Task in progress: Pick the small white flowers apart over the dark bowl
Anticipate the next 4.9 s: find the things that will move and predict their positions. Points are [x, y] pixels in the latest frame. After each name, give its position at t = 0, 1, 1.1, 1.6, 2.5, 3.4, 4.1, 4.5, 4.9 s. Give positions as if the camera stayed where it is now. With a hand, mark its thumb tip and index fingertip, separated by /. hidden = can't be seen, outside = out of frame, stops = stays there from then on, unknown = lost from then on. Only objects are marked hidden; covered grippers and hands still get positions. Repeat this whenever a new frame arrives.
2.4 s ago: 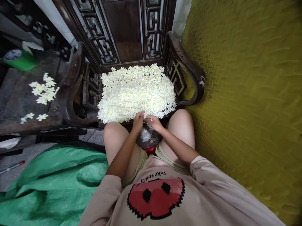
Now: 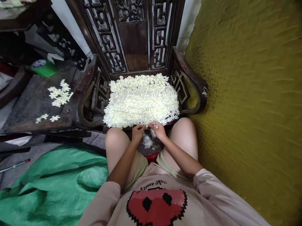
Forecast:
small bunch of white flowers: [156, 126] [154, 126] [155, 127] [154, 128] [153, 127] [155, 126] [167, 118] [160, 97] [157, 127]
left hand: [146, 126]/[146, 127] [148, 125]/[145, 129] [148, 125]/[146, 129] [148, 123]/[146, 128] [148, 124]/[146, 127] [148, 125]/[147, 127] [136, 121]/[136, 122] [142, 125]/[143, 125] [147, 125]/[147, 126]
right hand: [150, 124]/[149, 126] [146, 128]/[147, 128] [147, 128]/[148, 127] [149, 127]/[151, 127] [149, 124]/[149, 128] [148, 124]/[148, 126] [161, 115]/[160, 117] [155, 95]/[156, 94] [152, 125]/[151, 123]

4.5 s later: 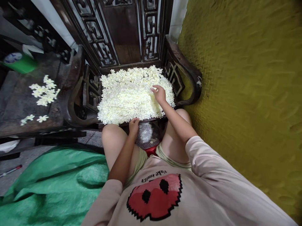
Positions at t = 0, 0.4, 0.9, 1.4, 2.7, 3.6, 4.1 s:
small bunch of white flowers: [155, 90] [154, 120] [151, 120] [152, 119] [153, 119] [153, 119] [158, 115]
left hand: [139, 120]/[139, 120] [144, 119]/[144, 120] [146, 119]/[145, 119] [146, 119]/[144, 121] [144, 117]/[141, 121] [146, 119]/[145, 120] [134, 113]/[133, 117]
right hand: [150, 87]/[151, 87] [149, 118]/[148, 117] [145, 119]/[145, 118] [145, 119]/[145, 119] [146, 118]/[146, 119] [146, 118]/[147, 120] [151, 113]/[152, 115]

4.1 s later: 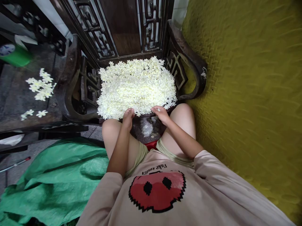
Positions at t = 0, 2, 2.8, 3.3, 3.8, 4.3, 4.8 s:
small bunch of white flowers: [158, 110] [159, 108] [150, 119] [150, 117] [152, 113] stops
left hand: [133, 108]/[132, 112] [147, 116]/[146, 115] [147, 117]/[147, 119] [142, 116]/[143, 117] [142, 113]/[142, 115] [141, 110]/[140, 113] [144, 113]/[141, 112]
right hand: [151, 108]/[152, 110] [157, 100]/[156, 102] [148, 113]/[148, 116] [147, 110]/[147, 114] stops

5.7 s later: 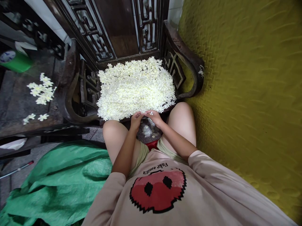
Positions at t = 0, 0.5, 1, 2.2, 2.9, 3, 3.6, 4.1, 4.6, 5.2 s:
small bunch of white flowers: [151, 113] [152, 112] [164, 104] hidden [149, 113] stops
right hand: [144, 113]/[145, 114] [145, 113]/[147, 113] [165, 97]/[164, 99] unknown

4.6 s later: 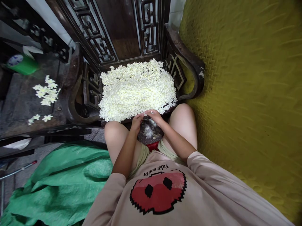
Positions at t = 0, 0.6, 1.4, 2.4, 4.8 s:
left hand: [144, 113]/[144, 116] [145, 114]/[144, 115] [146, 115]/[145, 116] [144, 118]/[143, 118] [148, 119]/[149, 120]

